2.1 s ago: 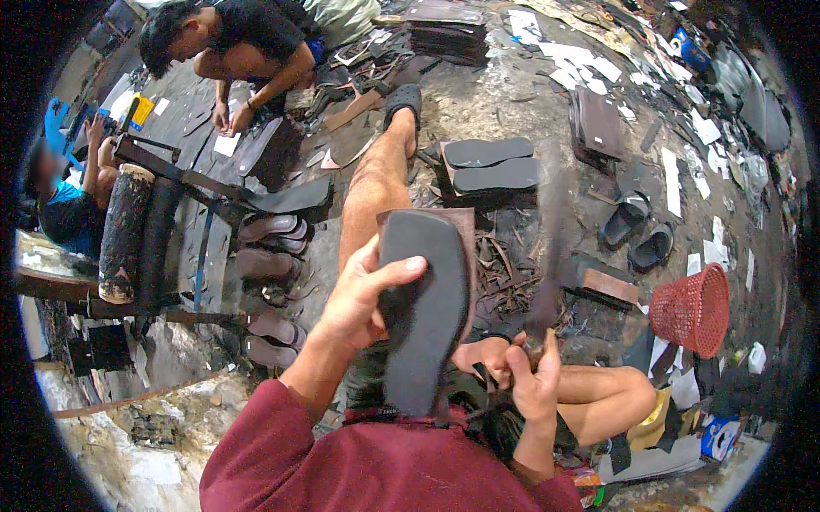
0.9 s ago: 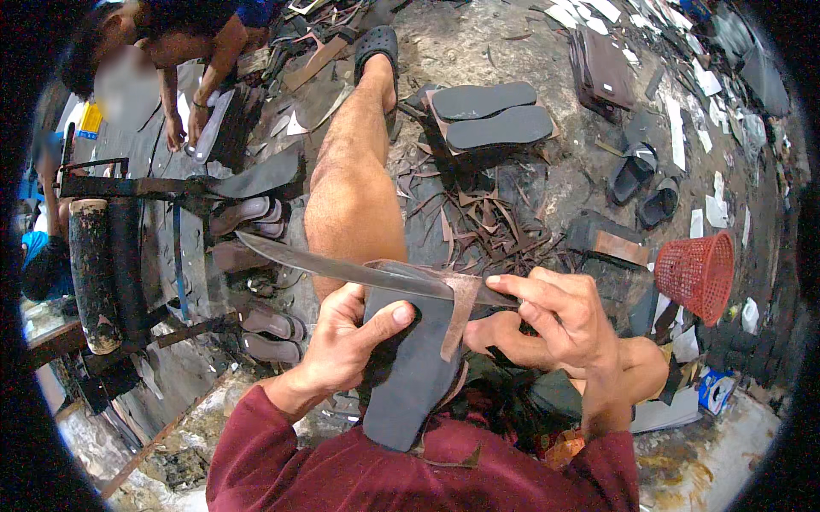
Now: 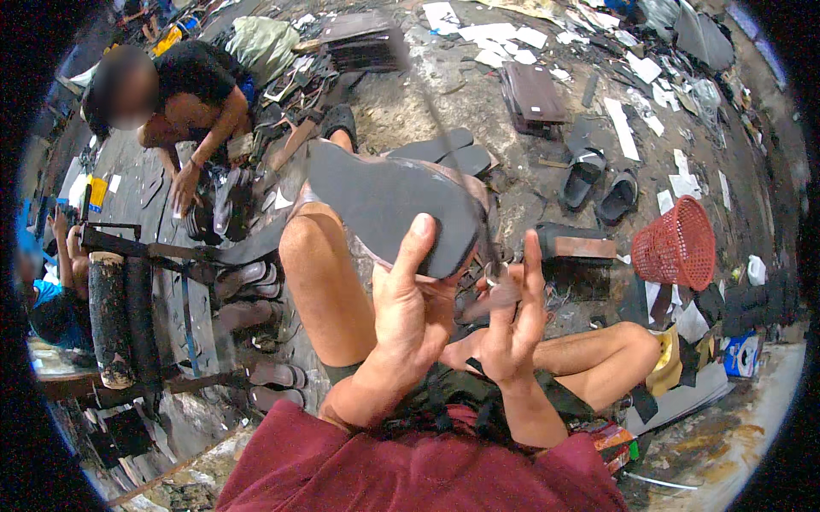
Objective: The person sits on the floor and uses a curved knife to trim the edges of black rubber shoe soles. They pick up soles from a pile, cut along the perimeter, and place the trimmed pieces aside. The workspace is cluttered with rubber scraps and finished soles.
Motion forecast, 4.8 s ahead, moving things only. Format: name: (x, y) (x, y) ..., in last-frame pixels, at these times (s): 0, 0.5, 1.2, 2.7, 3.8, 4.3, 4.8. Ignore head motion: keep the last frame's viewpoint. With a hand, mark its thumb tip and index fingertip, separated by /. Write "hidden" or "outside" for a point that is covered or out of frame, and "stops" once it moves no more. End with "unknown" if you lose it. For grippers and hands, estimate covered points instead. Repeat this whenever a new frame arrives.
curved knife with wooden handle: (464, 192) (447, 286) (426, 308) (422, 347) (487, 178) (481, 287) (395, 231)
black and brown shoe sole: (391, 207) (382, 249) (356, 271) (370, 366) (391, 201) (398, 224) (388, 258)
left hand: (417, 236)/(410, 212) (404, 278)/(400, 268) (354, 309)/(374, 305) (354, 300)/(371, 296) (412, 253)/(420, 220) (424, 243)/(425, 234) (429, 307)/(417, 273)
right hand: (497, 296)/(511, 252) (508, 352)/(506, 323) (498, 353)/(488, 330) (470, 379)/(463, 359) (520, 299)/(512, 249) (515, 353)/(518, 327) (457, 295)/(451, 267)

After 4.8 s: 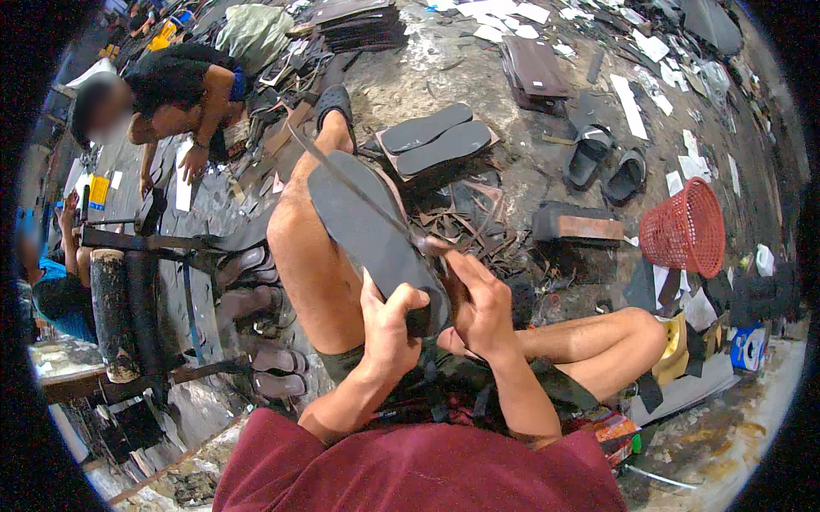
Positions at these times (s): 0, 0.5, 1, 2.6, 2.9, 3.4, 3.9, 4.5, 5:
curved knife with wooden handle: (384, 211) (422, 257) hidden (531, 256) (527, 255) (536, 249) (523, 132) (506, 215) (537, 329)
black and brown shoe sole: (375, 241) (357, 243) (373, 267) (269, 281) (280, 273) (262, 385) (272, 384) stops
black and brown shoe sole: (443, 148) (443, 148) (443, 148) (443, 148) (443, 148) (443, 148) (450, 153) (425, 197) (372, 180)
black and brown shoe sole: (427, 128) (427, 128) (427, 128) (427, 128) (427, 128) (427, 128) (431, 130) (431, 160) (431, 135)
left hand: (419, 292)/(407, 255) (385, 279)/(390, 265) (401, 320)/(383, 282) (270, 322)/(276, 299) (274, 318)/(279, 294) (279, 372)/(266, 391) (268, 371)/(262, 377) (432, 232)/(430, 233) (407, 208)/(368, 189)
right hand: (452, 278)/(444, 248) (466, 318)/(461, 291) (454, 204)/(454, 178) (538, 277)/(536, 269) (534, 274)/(530, 266) (524, 234)/(532, 223) (479, 143)/(501, 154) (485, 203)/(498, 201) (525, 347)/(539, 313)

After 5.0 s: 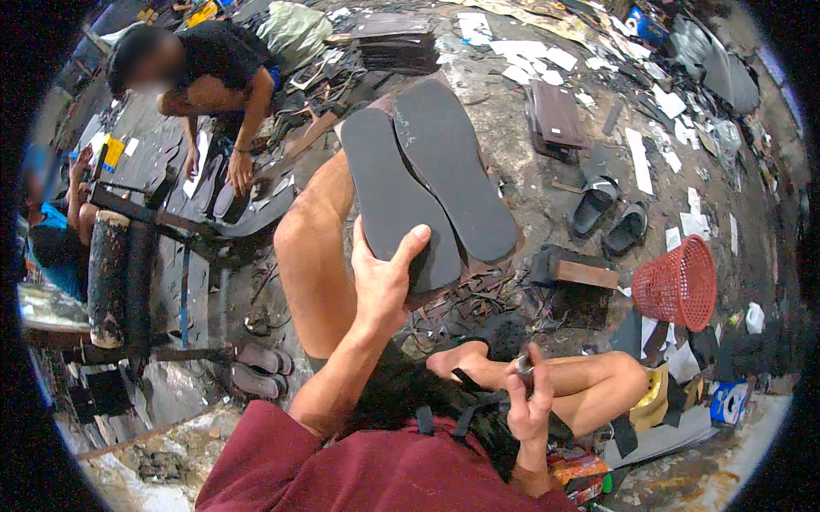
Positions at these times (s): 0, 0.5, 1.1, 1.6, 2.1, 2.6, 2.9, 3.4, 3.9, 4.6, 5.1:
curved knife with wooden handle: (525, 362) (475, 355) (409, 228) (320, 256) (372, 290) (326, 304) (485, 313) (483, 287) (426, 299) (424, 290) (395, 199)
black and brown shoe sole: (395, 202) (380, 255) (387, 264) (382, 343) (358, 362) (350, 357) (359, 338) (416, 225) (393, 264) (382, 275) (384, 279)
black and brown shoe sole: (455, 169) (433, 219) (442, 246) (449, 326) (449, 324) (469, 281) (548, 300) hidden hidden hidden hidden
left hand: (423, 233)/(388, 210) (400, 273)/(376, 253) (407, 304)/(385, 272) (358, 286)/(374, 266) (369, 310)/(381, 296) (395, 339)/(399, 331) (340, 295)/(406, 270) (435, 240)/(436, 227) (412, 304)/(411, 282) (396, 302)/(405, 292) (415, 329)/(402, 301)
right hand: (512, 378)/(528, 347) (481, 378)/(480, 357) (446, 302)/(442, 294) (491, 355)/(496, 315) (466, 380)/(469, 335) (456, 341)/(434, 297) (484, 322)/(480, 271) (501, 360)/(509, 331) (481, 365)/(481, 334) (455, 349)/(455, 325) (420, 230)/(415, 204)

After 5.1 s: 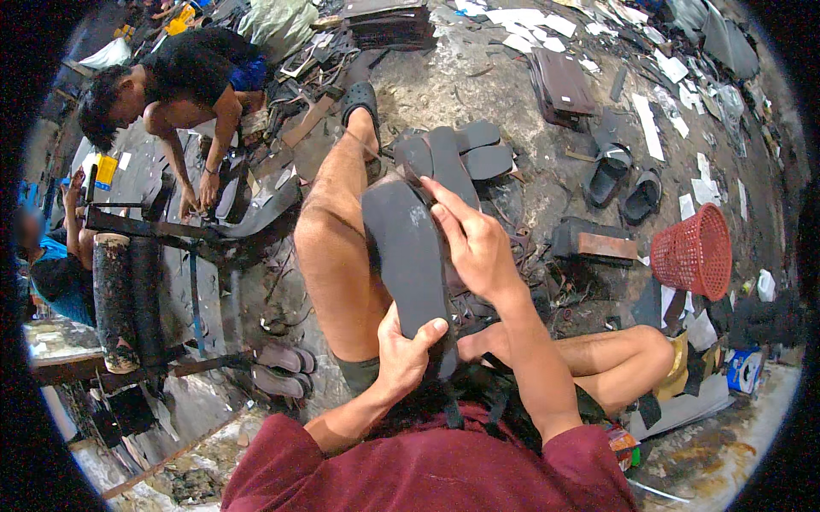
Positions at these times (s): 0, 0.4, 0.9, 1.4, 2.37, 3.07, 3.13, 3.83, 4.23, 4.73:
curved knife with wooden handle: (413, 183) (481, 328) (409, 300) (456, 271) (478, 285) (392, 255) (392, 258) (591, 175) (577, 173) (472, 235)
black and brown shoe sole: (410, 271) (391, 352) (387, 351) (409, 350) (418, 240) (388, 268) (388, 268) (479, 267) (329, 242) (266, 375)
left hand: (447, 321)/(428, 291) (377, 278)/(397, 270) (396, 306)/(406, 292) (379, 298)/(419, 286) (426, 282)/(415, 256) (392, 321)/(387, 287) (396, 320)/(390, 285) (444, 288)/(405, 241) (361, 318)/(292, 281) (280, 367)/(269, 379)
right hand: (444, 215)/(434, 187) (487, 336)/(476, 303) (504, 329)/(487, 300) (476, 297)/(457, 258) (521, 338)/(546, 288) (467, 304)/(459, 260) (469, 301)/(457, 262) (503, 252)/(522, 212) (517, 222)/(514, 202) (457, 258)/(484, 248)

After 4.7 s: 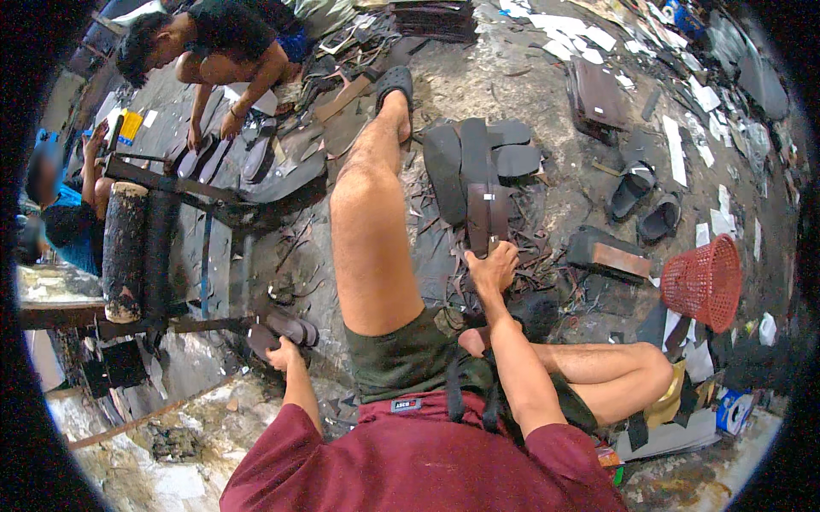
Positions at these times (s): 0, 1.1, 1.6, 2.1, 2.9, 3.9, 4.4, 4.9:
curved knife with wooden handle: (491, 230) (479, 335) (433, 253) (376, 261) (522, 224) (437, 227) (418, 175) (493, 262)
black and brown shoe sole: (487, 220) (408, 332) (412, 326) (414, 341) (474, 189) (424, 242) (420, 242) (430, 247)
left hand: (281, 337)/(268, 348) (398, 260)/(414, 266) (415, 274)/(424, 269) (437, 304)/(440, 280) (506, 209)/(507, 202) (443, 289)/(431, 257) (444, 301)/(428, 262) (428, 284)/(419, 235)
right hand: (473, 252)/(500, 245) (516, 382)/(514, 361) (497, 319)/(495, 285) (472, 273)/(441, 246) (536, 327)/(564, 294) (508, 308)/(500, 280) (466, 248)/(465, 214) (499, 286)/(499, 251)

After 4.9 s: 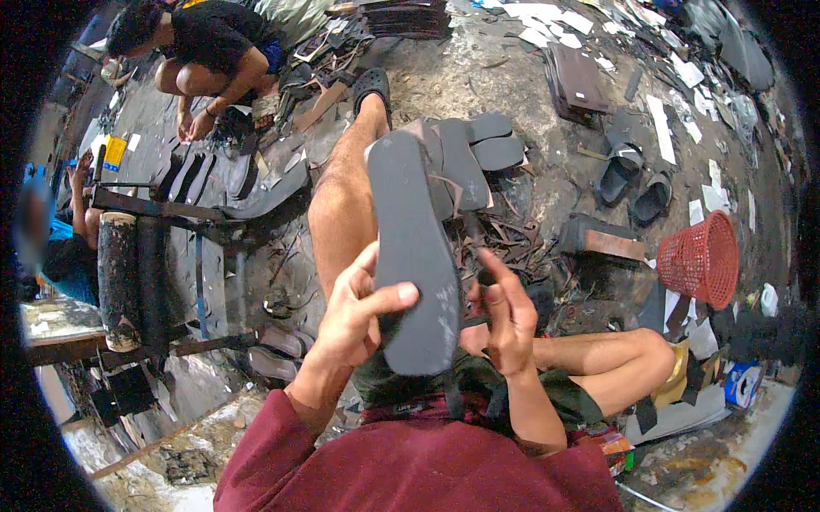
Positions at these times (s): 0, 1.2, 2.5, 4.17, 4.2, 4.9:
curved knife with wooden handle: (480, 262) (373, 262) (480, 289) (540, 149) (553, 150) (575, 186)
black and brown shoe sole: (414, 253) (388, 340) (407, 224) (440, 283) (446, 280) (256, 297)
left hand: (413, 293)/(402, 242) (405, 298)/(411, 273) (426, 256)/(432, 248) (385, 299)/(471, 312) (398, 298)/(476, 303) (278, 295)/(253, 304)
right hand: (488, 286)/(485, 251) (481, 289)/(457, 249) (532, 352)/(531, 325) (492, 218)/(511, 180) (493, 220)/(513, 182) (558, 198)/(555, 188)

